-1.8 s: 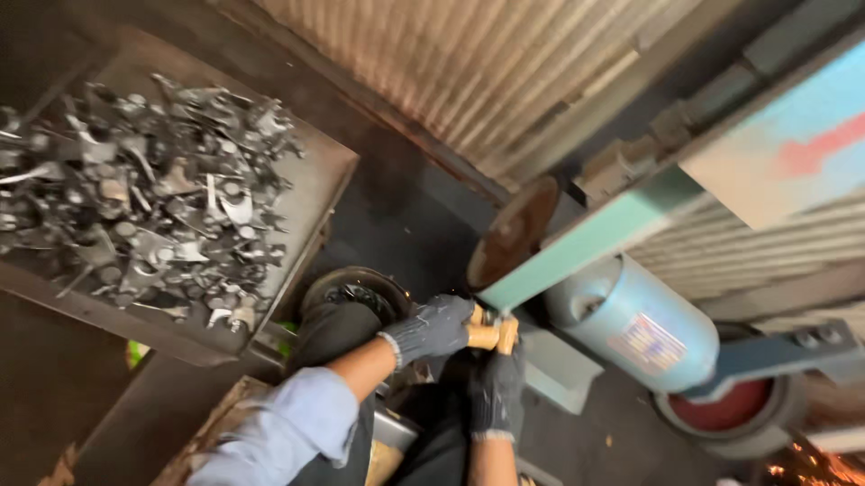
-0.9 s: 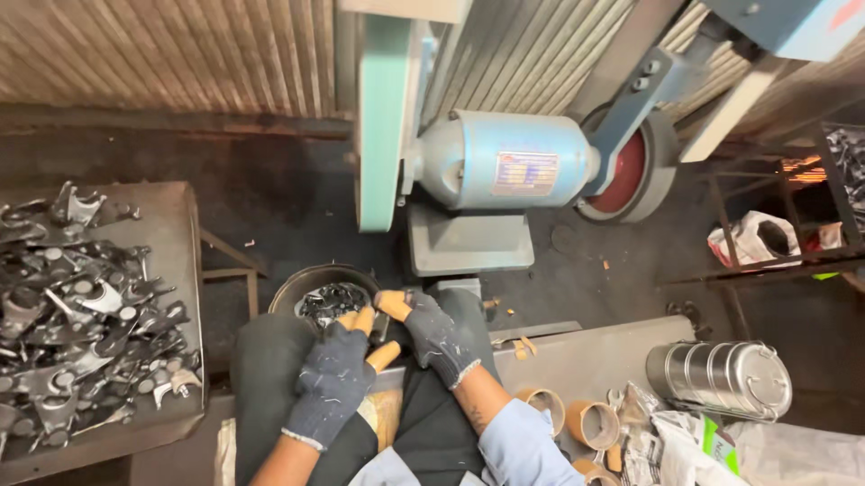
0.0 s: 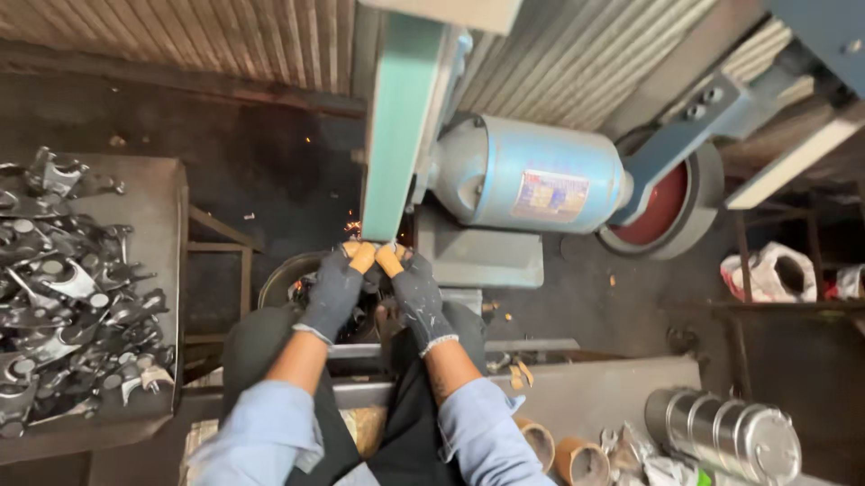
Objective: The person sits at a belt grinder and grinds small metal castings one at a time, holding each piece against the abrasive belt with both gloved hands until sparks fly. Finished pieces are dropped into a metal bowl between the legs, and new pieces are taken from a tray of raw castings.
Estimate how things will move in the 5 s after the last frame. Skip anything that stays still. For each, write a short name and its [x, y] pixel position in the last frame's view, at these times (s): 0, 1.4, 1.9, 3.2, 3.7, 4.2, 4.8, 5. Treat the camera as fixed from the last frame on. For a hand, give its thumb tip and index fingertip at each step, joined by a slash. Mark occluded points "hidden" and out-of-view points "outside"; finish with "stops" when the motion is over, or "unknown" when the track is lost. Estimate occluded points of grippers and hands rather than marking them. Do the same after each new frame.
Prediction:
small metal fork casting: [377, 247] [389, 249] [385, 251] [396, 248] [403, 257] [383, 260] [388, 291] [386, 319]
left hand: [367, 255]/[375, 257] [372, 277]/[379, 260] [383, 275]/[377, 267] [392, 267]/[389, 254] [401, 279]/[398, 271] [384, 266]/[397, 267] [386, 331]/[369, 267] [407, 355]/[396, 293]
right hand: [383, 253]/[382, 249] [388, 262]/[386, 253] [391, 249]/[381, 250] [410, 253]/[403, 251] [402, 280]/[404, 259] [379, 284]/[376, 268] [379, 307]/[371, 289] [397, 316]/[380, 320]

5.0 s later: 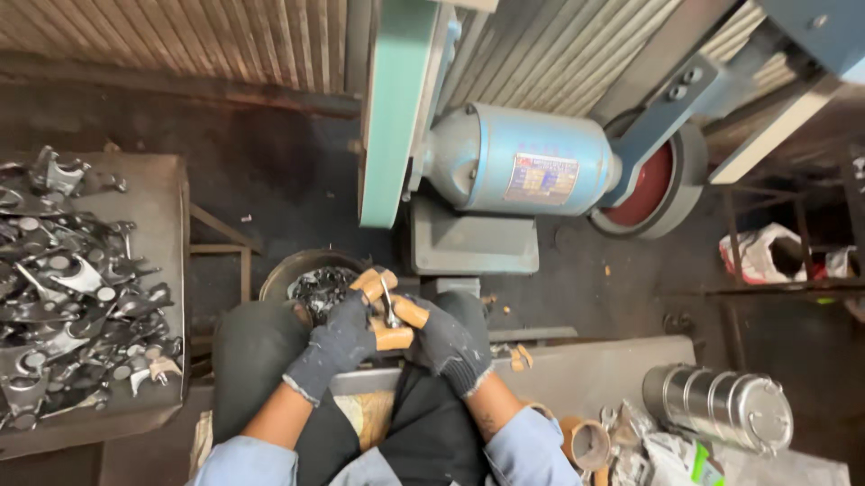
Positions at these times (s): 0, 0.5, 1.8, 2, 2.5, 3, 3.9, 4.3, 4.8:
small metal fork casting: [388, 305] [378, 245] [403, 233] [412, 238] [343, 317] hidden hidden hidden hidden
small metal fork casting: [107, 181] [107, 181] [107, 181] [107, 181] [248, 252] [377, 317] [374, 239] [385, 246] [402, 245]
left hand: [409, 338]/[397, 279] [385, 254]/[396, 255] [406, 240]/[410, 243] [399, 262]/[384, 260] [174, 188]/[168, 187] [376, 336]/[364, 304] [366, 247]/[372, 246] [373, 264]/[375, 249] [394, 262]/[386, 258]
right hand: [398, 303]/[382, 308] [375, 263]/[367, 261] [416, 225]/[401, 221] [431, 234]/[417, 236] [315, 352]/[320, 331] [381, 294]/[365, 294] [377, 238]/[375, 244] [390, 246]/[395, 255] [408, 244]/[405, 245]

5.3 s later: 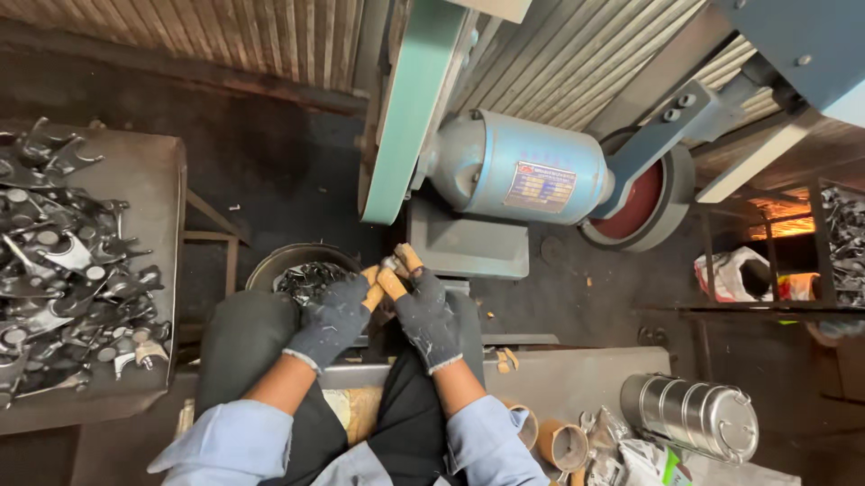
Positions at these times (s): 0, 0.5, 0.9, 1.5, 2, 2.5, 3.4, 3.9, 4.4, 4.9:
small metal fork casting: [391, 265] [376, 238] [374, 238] [385, 236] [382, 237] [397, 237] [372, 244] [381, 282] [384, 251] [382, 273]
left hand: [366, 295]/[366, 279] [369, 260]/[370, 255] [370, 255]/[365, 248] [374, 257]/[383, 254] [369, 256]/[371, 241] [388, 250]/[387, 240] [385, 254]/[395, 246] [393, 312]/[360, 250] [392, 278]/[397, 259] [386, 283]/[391, 260]
right hand: [390, 277]/[399, 256] [371, 243]/[372, 244] [379, 234]/[362, 236] [376, 243]/[378, 243] [387, 240]/[380, 239] [414, 248]/[406, 248] [374, 249]/[360, 242] [384, 294]/[369, 283] [381, 266]/[374, 251] [380, 279]/[366, 273]

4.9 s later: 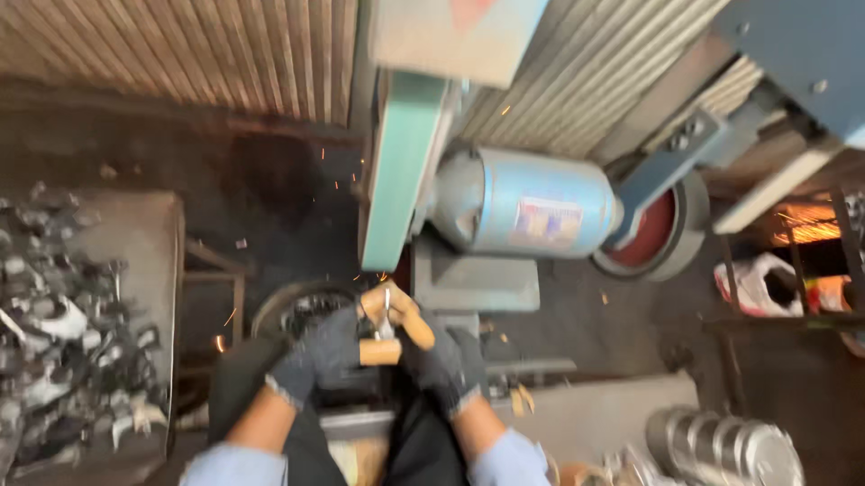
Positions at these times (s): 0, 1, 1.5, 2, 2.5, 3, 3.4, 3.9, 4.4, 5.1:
small metal fork casting: [385, 317] [405, 272] [357, 344] hidden hidden hidden hidden hidden hidden hidden
small metal fork casting: hidden hidden hidden [333, 322] [365, 277] [377, 279] [401, 279] [397, 311] [378, 279] [387, 295]
left hand: [390, 327]/[394, 301] [408, 288]/[416, 289] [137, 220]/[132, 206] [322, 337]/[317, 321] [363, 290]/[365, 281] [373, 285]/[375, 280] [394, 301]/[391, 292] [382, 334]/[381, 309] [371, 302]/[373, 287] [388, 312]/[391, 301]
right hand: [383, 326]/[369, 319] [422, 257]/[414, 259] [371, 341]/[376, 329] [347, 335]/[345, 320] [372, 269]/[351, 276] [382, 279]/[377, 276] [410, 287]/[402, 284] [397, 320]/[411, 292] [377, 284]/[382, 287] [392, 293]/[391, 285]

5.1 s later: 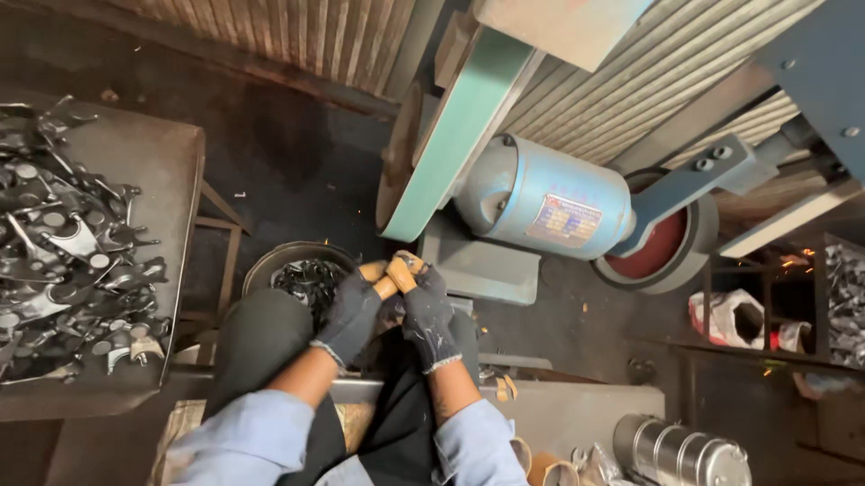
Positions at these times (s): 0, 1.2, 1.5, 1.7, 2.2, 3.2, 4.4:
small metal fork casting: [396, 266] [401, 250] [405, 246] [392, 283] [403, 296] [398, 297] [386, 258]
left hand: [391, 283]/[395, 273] [385, 270]/[387, 256] [403, 266]/[398, 260] [385, 298]/[384, 279] [399, 328]/[402, 272] [388, 314]/[391, 273] [392, 266]/[398, 268]
right hand: [399, 265]/[398, 258] [408, 256]/[400, 254] [419, 267]/[410, 261] [388, 304]/[385, 294] [404, 315]/[419, 288] [384, 305]/[386, 267] [375, 277]/[375, 256]

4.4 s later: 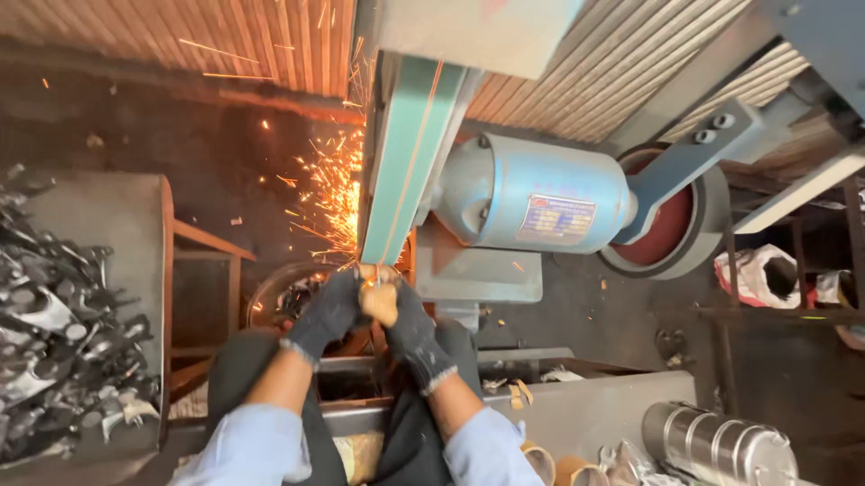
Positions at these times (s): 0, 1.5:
small metal fork casting: [377, 277] [397, 275]
left hand: [384, 284]/[392, 285] [370, 294]/[357, 272]
right hand: [367, 300]/[365, 276] [415, 272]/[406, 261]

